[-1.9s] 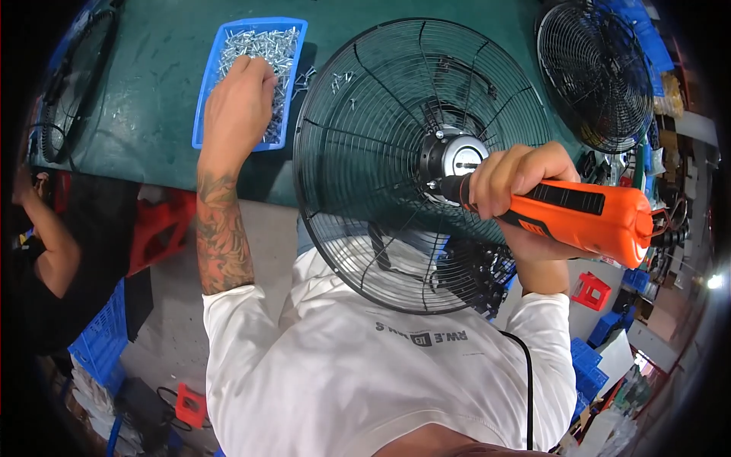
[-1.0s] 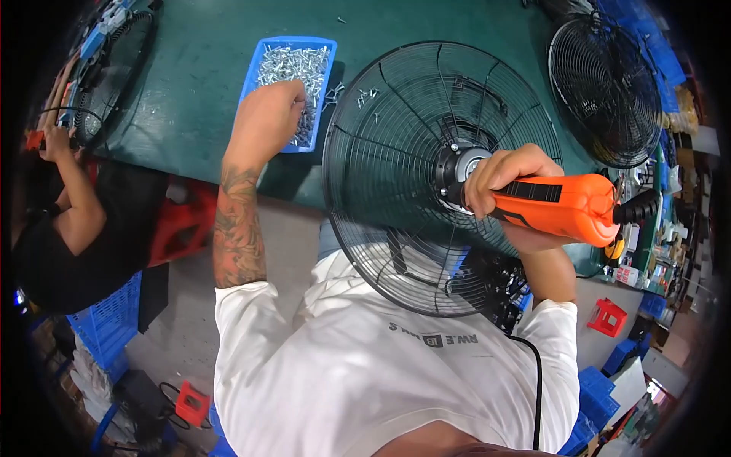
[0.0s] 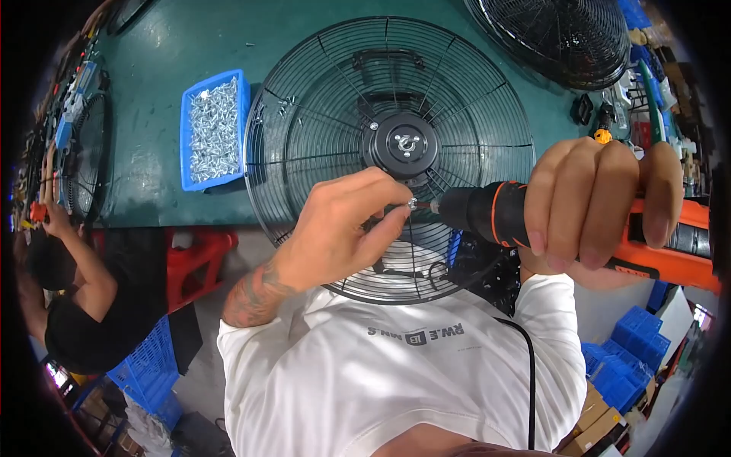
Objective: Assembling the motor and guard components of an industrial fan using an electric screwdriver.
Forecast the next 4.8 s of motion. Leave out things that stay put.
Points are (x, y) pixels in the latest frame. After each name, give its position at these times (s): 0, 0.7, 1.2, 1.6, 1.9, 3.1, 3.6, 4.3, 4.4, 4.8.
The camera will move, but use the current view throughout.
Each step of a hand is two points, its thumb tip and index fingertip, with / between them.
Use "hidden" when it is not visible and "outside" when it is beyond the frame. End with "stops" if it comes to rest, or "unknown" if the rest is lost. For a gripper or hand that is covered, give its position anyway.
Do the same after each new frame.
orange electric screwdriver: (583, 226) (544, 156) (509, 147) (512, 153) (527, 153) (491, 57) (464, 31) (458, 30) (442, 36) (456, 34)
silver screw: (412, 205) (436, 166) (414, 152) (416, 155) (421, 159) hidden hidden hidden hidden hidden
left hand: (398, 214)/(403, 200) (256, 126)/(237, 104) (254, 117)/(250, 100) (255, 114)/(252, 96) (253, 112)/(251, 96) stops
right hand: (667, 290)/(651, 244) (644, 202)/(539, 125) (542, 179)/(496, 144) (482, 166)/(475, 150) (492, 164)/(458, 141) (581, 80)/(456, 88) (569, 62)/(431, 45) (559, 58)/(449, 71) (555, 66)/(451, 75) (540, 74)/(438, 56)

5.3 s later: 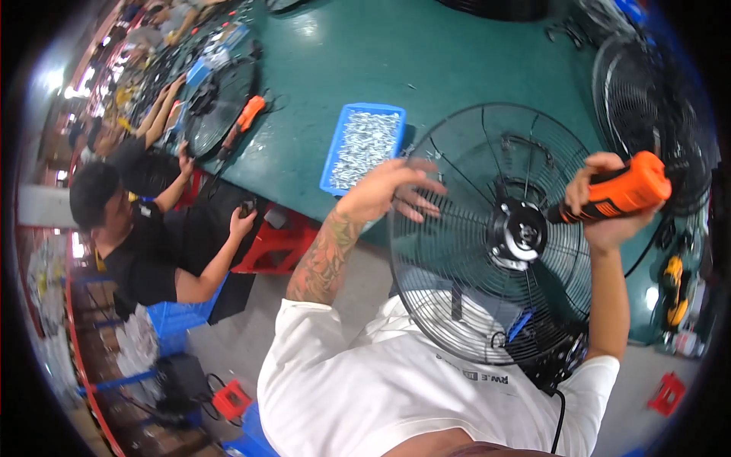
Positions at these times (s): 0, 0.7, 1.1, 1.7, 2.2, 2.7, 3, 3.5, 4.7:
orange electric screwdriver: (611, 194) (653, 303) (620, 328) (620, 238) (612, 229) stops
black wire fan guard with motor attached: (503, 232) (381, 32) (312, 17) stops
black fan motor with handle: hidden hidden hidden hidden hidden hidden hidden (574, 355) (509, 218)
left hand: (422, 174)/(432, 170) (321, 70)/(344, 67) (299, 39)/(309, 39) (373, 76)/(382, 73) (510, 316)/(535, 300) (511, 312)/(536, 297) (514, 312)/(538, 298) (520, 314)/(543, 295) (489, 256)/(475, 200)
right hand: (672, 207)/(593, 158) (679, 309)/(674, 288) (647, 337)/(641, 314) (632, 243)/(626, 238) (616, 352)/(612, 345) (518, 351)/(508, 356) (510, 356)/(502, 363) (558, 376)/(567, 383) (495, 248)/(525, 192)

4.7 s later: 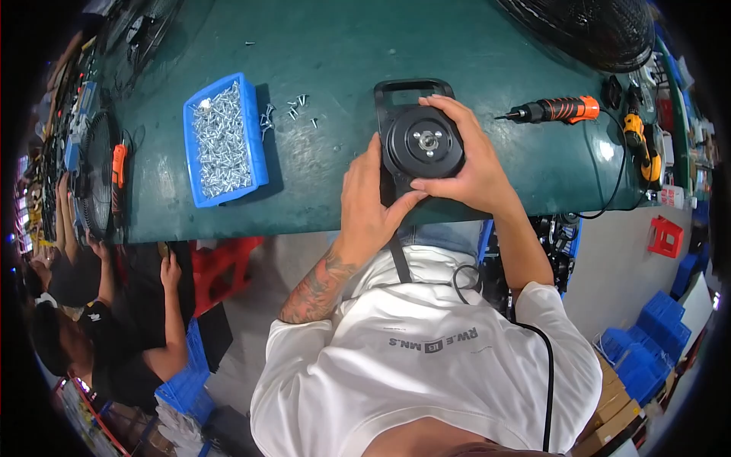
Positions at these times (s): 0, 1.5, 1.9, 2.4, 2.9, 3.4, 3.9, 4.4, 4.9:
black wire fan guard: (583, 25) outside outside (456, 123) (419, 145) (419, 151) stops
left hand: (418, 193)/(371, 136) (417, 195)/(377, 138) (405, 193)/(352, 136) (248, 187)/(269, 145) (244, 177)/(265, 153) (250, 173)/(242, 146) (212, 175)/(201, 156) (242, 160)/(233, 140) (208, 155)/(211, 147)
right hand: (420, 184)/(431, 101) outside unknown

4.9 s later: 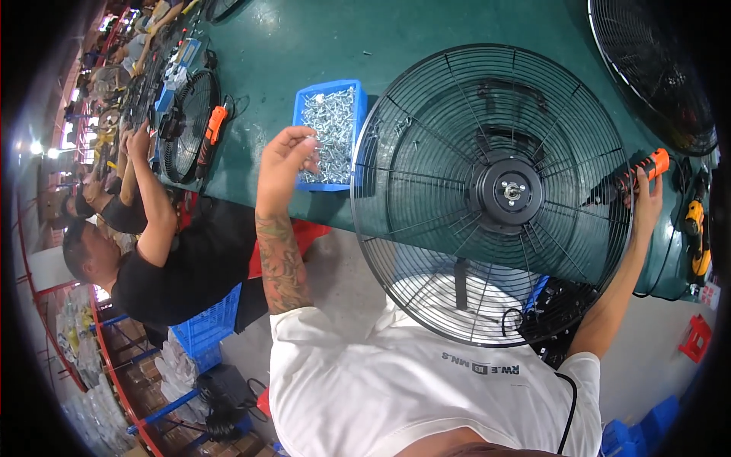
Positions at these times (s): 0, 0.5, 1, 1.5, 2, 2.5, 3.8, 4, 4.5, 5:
orange electric screwdriver: (628, 179) (626, 175) (633, 172) (708, 295) (655, 378) (657, 349) (641, 135) (636, 143) (590, 131) (592, 135)
silver screw: (311, 139) (293, 150) (281, 131) (506, 234) (542, 285) (535, 261) (537, 171) (535, 151) (513, 150) (513, 153)
left hand: (313, 143)/(316, 136) (295, 128)/(303, 130) (275, 125)/(286, 133) (500, 242)/(503, 234) (538, 293)/(547, 280) (531, 273)/(539, 258) (358, 153)/(354, 136) (365, 153)/(362, 135) (366, 162)/(362, 140) (365, 164)/(362, 140)

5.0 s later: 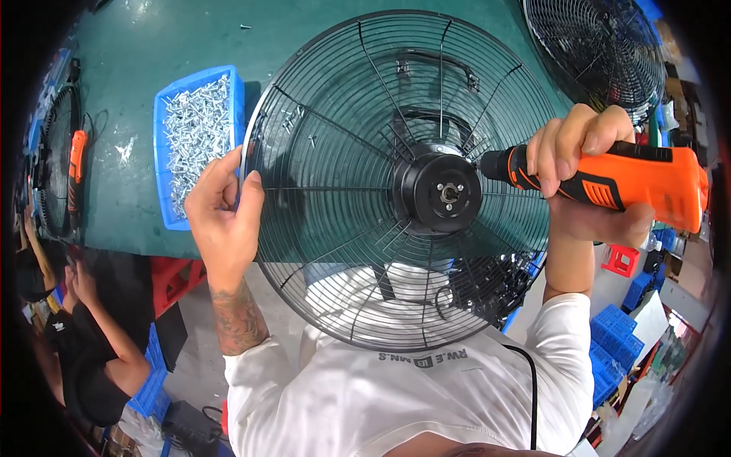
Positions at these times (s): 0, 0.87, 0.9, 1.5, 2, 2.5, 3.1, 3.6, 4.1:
orange electric screwdriver: (600, 177) (644, 189) (649, 192) (613, 352) (601, 373) (584, 377) (600, 337) (552, 121) (550, 143)
silver screw: hidden (196, 178) (199, 166) (412, 205) (414, 225) (412, 220) (413, 190) (414, 154) (410, 158)
silver screw: hidden hidden hidden (380, 250) hidden hidden hidden (202, 184) hidden
left hand: (253, 178)/(245, 148) (185, 176)/(187, 135) (192, 184)/(192, 136) (422, 261)/(438, 223) (423, 278)/(446, 246) (414, 269)/(442, 233) (174, 217)/(174, 151) (164, 147)/(189, 109) (232, 149)/(264, 140)
right hand: (653, 241)/(591, 139) (697, 286)/(682, 182) (704, 283)/(694, 184) (640, 429)/(675, 375) (619, 449)/(650, 402) outside/(632, 416) (649, 418)/(666, 341) (628, 107)/(515, 48) (622, 169)/(503, 76)

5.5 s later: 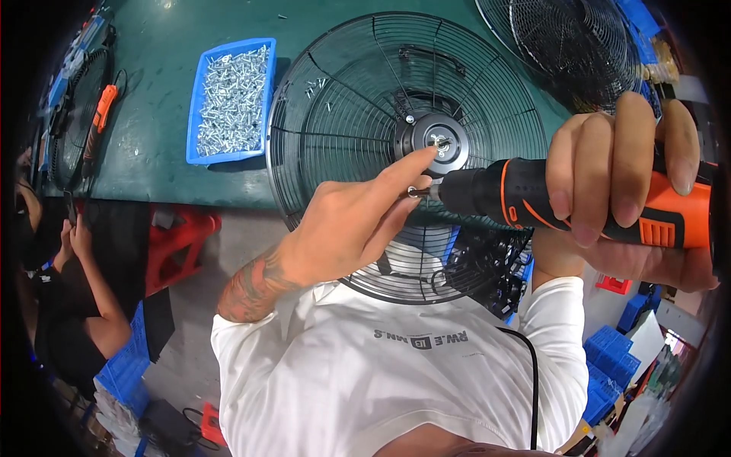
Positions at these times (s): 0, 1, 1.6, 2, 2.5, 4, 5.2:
orange electric screwdriver: (583, 203) (563, 214) (508, 153) (503, 168) (497, 160) (593, 191) (566, 186)
silver screw: (412, 192) (413, 208) (407, 169) stops
silver screw: hidden hidden (258, 101) hidden hidden (489, 176) hidden
left hand: (406, 205)/(426, 145) (401, 221)/(415, 159) (242, 85)/(254, 56) (283, 83)/(307, 63) (346, 117)/(368, 108) (315, 101)/(283, 66) (246, 87)/(237, 82)
right hand: (676, 315)/(674, 189) (667, 321)/(648, 190) (574, 211)/(488, 114) (559, 263)/(481, 147) (554, 247)/(463, 136) (640, 252)/(595, 161) (599, 262)/(549, 183)

